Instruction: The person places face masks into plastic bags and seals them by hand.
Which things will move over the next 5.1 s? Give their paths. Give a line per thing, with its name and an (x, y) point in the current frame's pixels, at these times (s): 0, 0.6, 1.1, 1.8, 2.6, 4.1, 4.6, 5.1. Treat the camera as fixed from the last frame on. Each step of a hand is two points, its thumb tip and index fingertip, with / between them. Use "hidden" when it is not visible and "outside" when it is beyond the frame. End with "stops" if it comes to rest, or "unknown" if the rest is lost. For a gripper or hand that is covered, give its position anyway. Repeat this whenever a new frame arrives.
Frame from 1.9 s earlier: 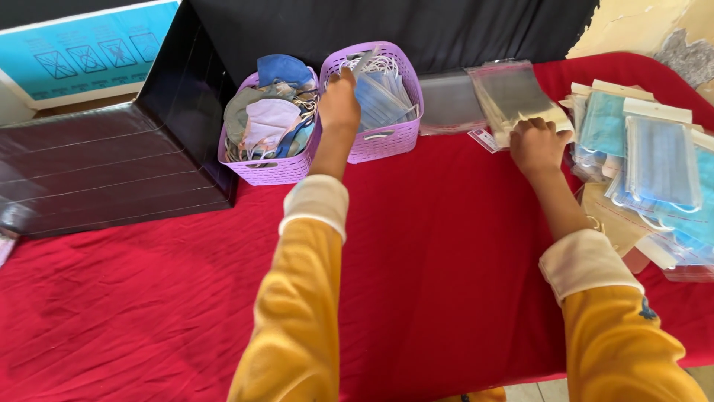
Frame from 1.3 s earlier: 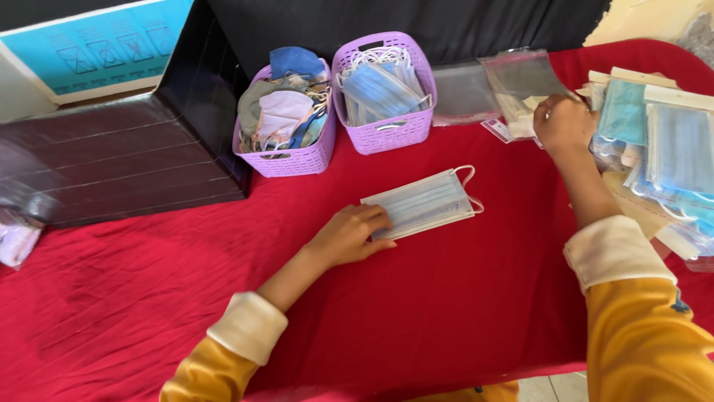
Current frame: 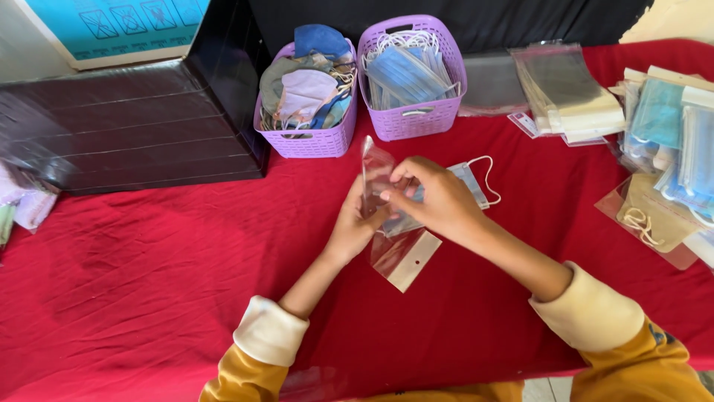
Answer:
blue surgical mask: (460, 188) (460, 188) (460, 188) (428, 201) (417, 175) (435, 187) (441, 237) (505, 169)
clear plastic bag with white header: (393, 223) (391, 174) (395, 202) (364, 223) (361, 208) (385, 225) (400, 251) (392, 236)
left hand: (396, 207)/(386, 165) (357, 189)/(378, 157) (364, 181)/(377, 167) (355, 182)/(363, 176) (326, 171)/(338, 165) (372, 198)/(383, 195) (386, 207)/(398, 205) (373, 212)/(395, 215)
right hand: (387, 197)/(394, 181) (377, 214)/(377, 200) (427, 161)/(418, 152) (426, 184)/(424, 177) (437, 158)/(431, 148) (432, 167)/(428, 161) (413, 193)/(402, 170) (499, 141)/(488, 123)

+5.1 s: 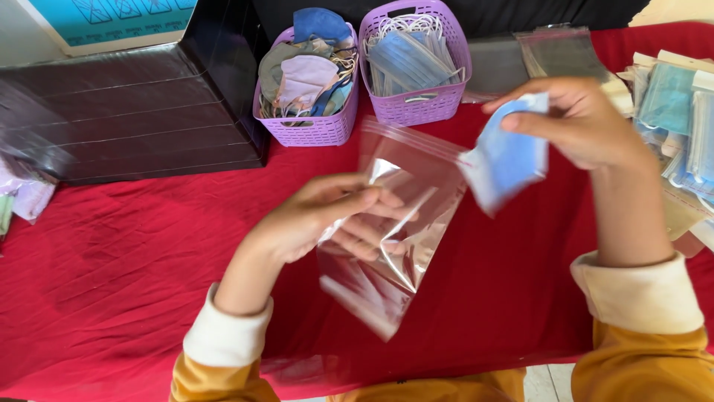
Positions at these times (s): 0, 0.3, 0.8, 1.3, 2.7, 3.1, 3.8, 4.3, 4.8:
blue surgical mask: (509, 154) (527, 177) (502, 196) (491, 210) (481, 225) (480, 232) (476, 231) (450, 200) (443, 156)
clear plastic bag with white header: (393, 223) (387, 253) (395, 265) (388, 269) (377, 272) (375, 271) (374, 268) (373, 253) (376, 239)
left hand: (373, 199)/(395, 202) (408, 205)/(413, 213) (415, 218)/(428, 222) (406, 227)/(420, 227) (404, 228)/(423, 214) (404, 214)/(419, 211) (409, 216)/(424, 214) (409, 211)/(419, 203) (395, 194)/(406, 182)
right hand: (503, 127)/(491, 108) (492, 144)/(515, 142) (462, 180)/(448, 165) (451, 185)/(445, 172) (431, 217)/(433, 202) (433, 233)/(436, 214) (426, 218)/(422, 201) (417, 181)/(405, 162) (468, 114)/(466, 96)

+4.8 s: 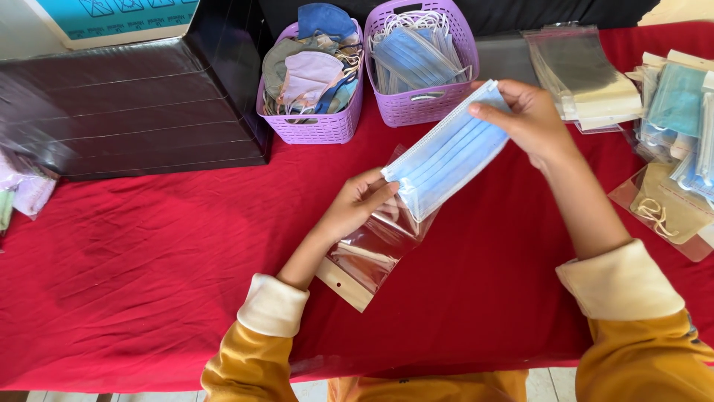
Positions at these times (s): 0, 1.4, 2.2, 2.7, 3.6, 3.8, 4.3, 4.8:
blue surgical mask: (446, 152) (416, 179) (410, 207) (399, 221) (399, 189) (399, 181) (440, 213) outside
clear plastic bag with white header: (377, 234) (373, 232) (392, 231) (395, 226) (399, 196) (398, 189) (431, 217) outside
left hand: (397, 190)/(408, 178) (398, 181)/(405, 170) (406, 177)/(423, 180) (404, 174)/(421, 173) (400, 201)/(387, 163) (404, 205)/(389, 170) (385, 200)/(403, 190) (393, 204)/(408, 185)
right hand: (472, 109)/(470, 91) (436, 175)/(437, 155) (432, 167)/(431, 153) (417, 175)/(419, 167) (400, 190)/(387, 156) (396, 197)/(387, 164) (456, 193)/(451, 178) outside

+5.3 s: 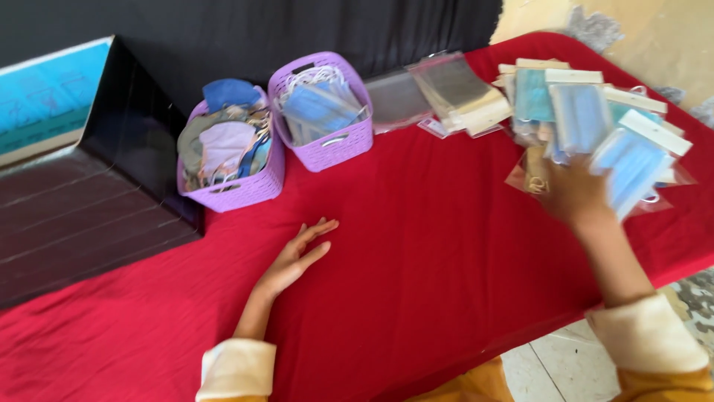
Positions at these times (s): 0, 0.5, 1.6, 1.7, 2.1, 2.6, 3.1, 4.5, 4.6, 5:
blue surgical mask: (320, 108) (320, 108) (322, 105) (321, 105) (314, 106) (356, 99) (354, 254) (382, 315) (386, 321) (383, 327)
left hand: (329, 247)/(337, 225) (323, 227)/(328, 214) (318, 124)/(293, 120) (320, 124)/(291, 121) (302, 124)/(290, 114) (320, 129)/(317, 125) (331, 253)/(328, 248) (385, 277)/(388, 275) (390, 281)/(388, 275) (383, 281)/(376, 251)
right hand: (543, 195)/(545, 159) (348, 236)/(335, 218) (342, 235)/(341, 223) (343, 235)/(342, 223) (342, 235)/(340, 222) (355, 231)/(342, 226) (359, 222)/(345, 176) (481, 134)/(483, 128) (485, 134)/(481, 128) (482, 138)/(486, 132)

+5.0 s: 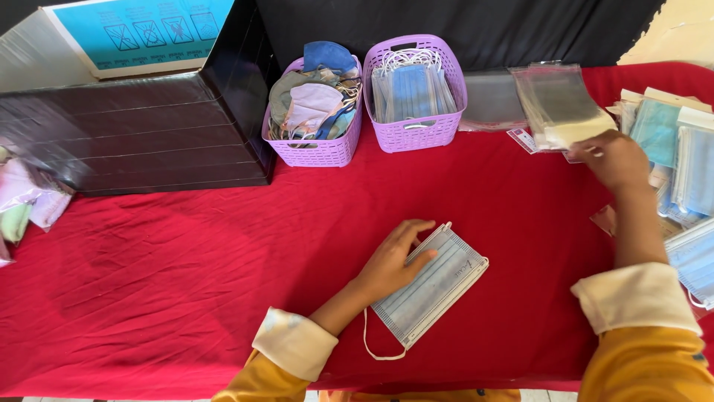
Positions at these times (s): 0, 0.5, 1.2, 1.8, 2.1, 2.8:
blue surgical mask: (430, 286) (428, 289) (428, 289) (428, 289) (428, 289) (442, 243)
clear plastic bag with white header: (564, 107) (471, 135) (395, 252) (391, 225) (361, 224) (356, 263)
left hand: (435, 252)/(434, 224) (391, 208)/(418, 213) (383, 202)/(383, 194) (354, 186)/(379, 173) (324, 177)/(351, 166) (335, 212)/(347, 216)
right hand: (573, 151)/(580, 146) (462, 199)/(452, 194) (390, 243)/(397, 230) (401, 226)/(397, 217) (416, 200)/(395, 213) (423, 223)/(416, 214)

